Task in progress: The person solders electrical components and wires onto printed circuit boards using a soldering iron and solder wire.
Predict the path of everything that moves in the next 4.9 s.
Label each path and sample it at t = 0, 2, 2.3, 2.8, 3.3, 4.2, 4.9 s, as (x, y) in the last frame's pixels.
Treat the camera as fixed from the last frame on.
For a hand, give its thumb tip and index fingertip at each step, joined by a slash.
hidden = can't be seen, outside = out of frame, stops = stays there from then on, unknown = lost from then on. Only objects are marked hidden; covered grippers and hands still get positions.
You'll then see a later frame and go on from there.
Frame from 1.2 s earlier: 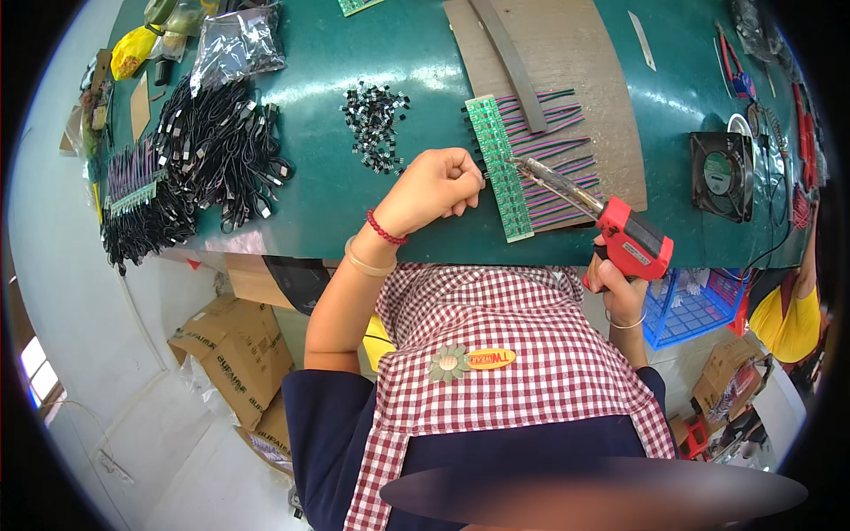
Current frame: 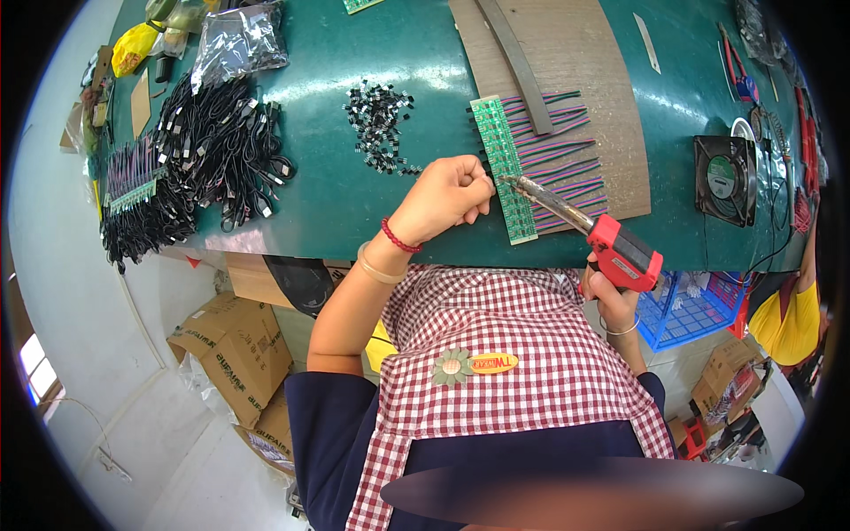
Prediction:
red soldering gun: (607, 236) (617, 241) (619, 239) (636, 231) (622, 193) (569, 193) (613, 240)
small black component: hidden hidden hidden hidden hidden (531, 248) (495, 197)
left hand: (491, 184)/(484, 193) (492, 185)/(485, 192) (486, 190)/(481, 190) (423, 170)/(414, 167) (469, 194)/(468, 190) (525, 252)/(522, 249) (492, 194)/(487, 203)
right hand: (592, 275)/(592, 255) (600, 278)/(598, 252) (600, 278)/(597, 250) (613, 272)/(610, 241) (585, 248)/(588, 208) (533, 251)/(543, 238) (602, 277)/(600, 248)

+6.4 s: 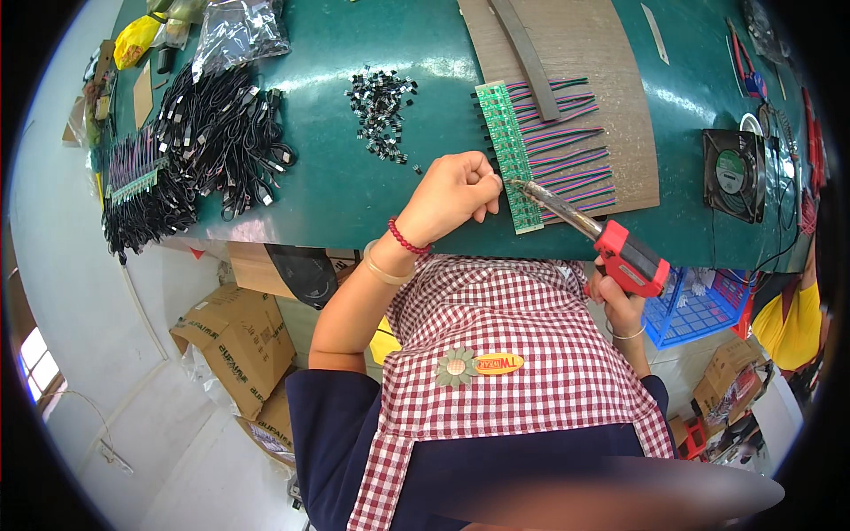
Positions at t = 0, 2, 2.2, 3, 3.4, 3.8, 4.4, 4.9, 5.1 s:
red soldering gun: (614, 242) (630, 244) (633, 240) (651, 232) (659, 226) (617, 198) (638, 220) (617, 252) (615, 251)
small black component: (417, 170) (417, 170) (417, 170) (417, 170) (479, 201) (556, 244) (504, 199) (506, 192) (505, 192)
left hand: (500, 181)/(491, 191) (501, 180)/(493, 191) (500, 183)/(492, 192) (413, 168)/(404, 160) (419, 162)/(418, 163) (545, 243)/(545, 242) (500, 205)/(496, 209) (500, 196)/(496, 201) (501, 195)/(495, 202)
right hand: (600, 280)/(597, 265) (611, 282)/(608, 251) (615, 278)/(610, 247) (632, 271)/(624, 235) (633, 266)/(627, 234) (558, 255)/(567, 221) (604, 263)/(612, 231) (601, 294)/(600, 268) (599, 294)/(598, 270)

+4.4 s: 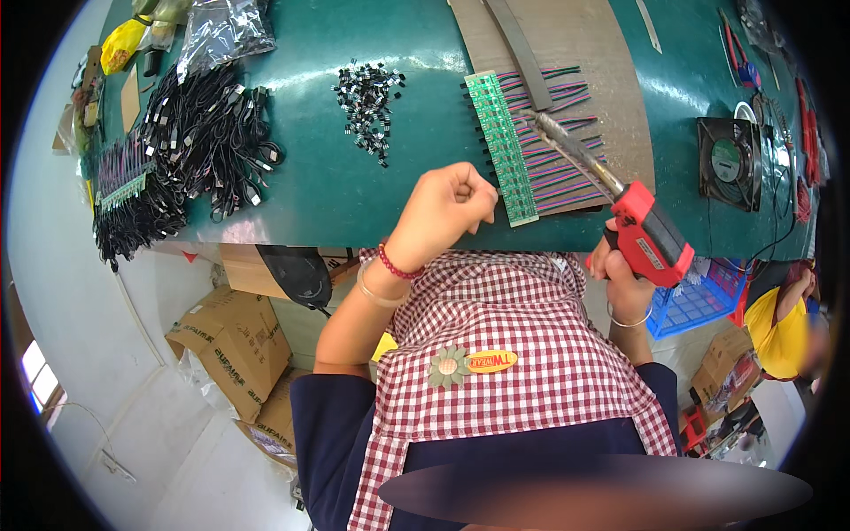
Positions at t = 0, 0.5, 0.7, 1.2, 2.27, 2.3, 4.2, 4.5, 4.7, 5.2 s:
red soldering gun: (635, 210) (613, 243) (611, 242) (614, 247) (622, 246) (622, 246) (622, 242) stops
right hand: (601, 254)/(608, 222) (598, 286)/(597, 260) (596, 286)/(594, 262) (602, 285)/(595, 266) (610, 288)/(604, 255) stops

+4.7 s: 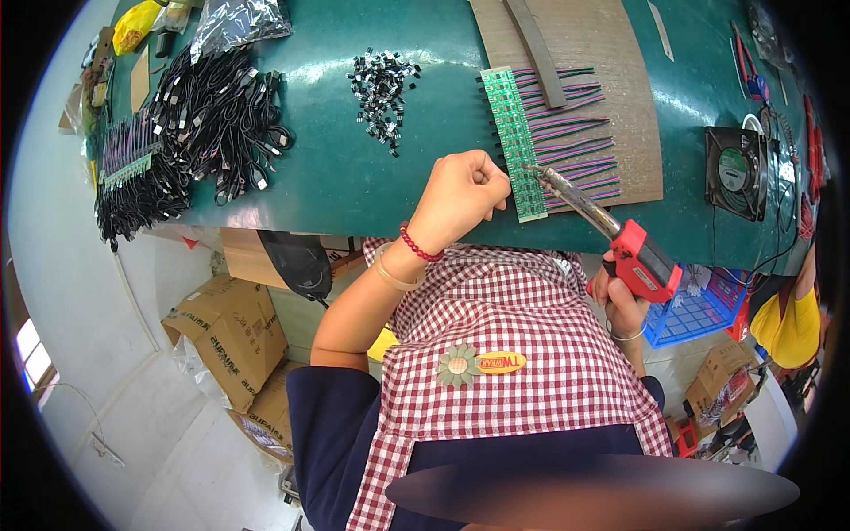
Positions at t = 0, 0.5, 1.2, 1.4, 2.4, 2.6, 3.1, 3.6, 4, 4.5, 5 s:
red soldering gun: (630, 242) (632, 240) (646, 231) (650, 231) (570, 165) (549, 176) (631, 213) (619, 257) stops
small black component: hidden hidden hidden hidden (538, 243) (533, 247) (509, 211) (508, 193) (508, 193) (509, 192) hidden
left hand: (502, 182)/(497, 191) (503, 182)/(499, 188) (408, 156)/(400, 147) (412, 152)/(407, 149) (543, 253)/(533, 232) (523, 252)/(522, 240) (497, 214)/(496, 218) (500, 193)/(497, 202) stops
right hand: (615, 282)/(607, 252) (616, 282)/(609, 246) (624, 272)/(618, 235) (626, 272)/(621, 235) (544, 248)/(553, 227) (538, 250)/(551, 208) (598, 252)/(607, 221) (595, 296)/(600, 270) (598, 292)/(599, 265) (596, 291)/(597, 276) (598, 293)/(598, 281)

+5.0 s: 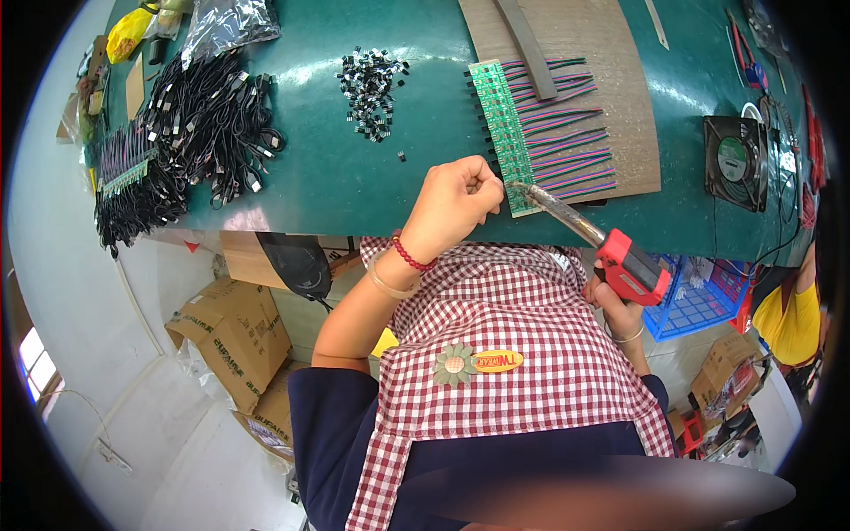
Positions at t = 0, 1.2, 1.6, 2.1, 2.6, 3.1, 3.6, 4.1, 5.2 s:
red soldering gun: (616, 250) (618, 248) (738, 263) (780, 220) (799, 245) (754, 228) (597, 184) (631, 215) (617, 252)
small black component: (401, 157) (401, 157) (401, 157) (401, 157) (401, 157) (473, 197) (548, 245) (506, 195) (508, 194)
right hand: (597, 286)/(596, 273) (599, 283)/(604, 260) (703, 288)/(712, 249) (765, 234)/(766, 227) (776, 248)/(779, 234) (707, 258)/(720, 224) (555, 250)/(565, 218) (598, 260)/(608, 227) (595, 292)/(601, 271)

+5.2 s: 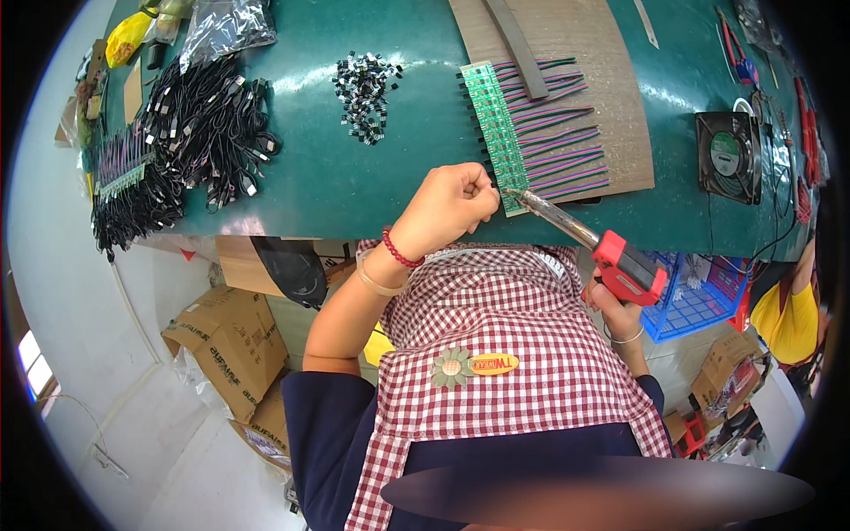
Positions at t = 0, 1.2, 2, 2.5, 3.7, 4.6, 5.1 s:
red soldering gun: (611, 251) (618, 259) (641, 249) (656, 246) (618, 237) (613, 263) (611, 268)
left hand: (495, 194)/(486, 204) (495, 194)/(486, 204) (464, 185)/(454, 181) (389, 141)/(382, 142) (493, 211)/(491, 218) (498, 205)/(490, 213) (500, 204)/(489, 212)
right hand: (590, 292)/(595, 271) (597, 295)/(600, 280) (614, 285)/(616, 254) (622, 281)/(625, 247) (583, 275)/(592, 266) (589, 302)/(597, 280) (588, 305)/(593, 289)

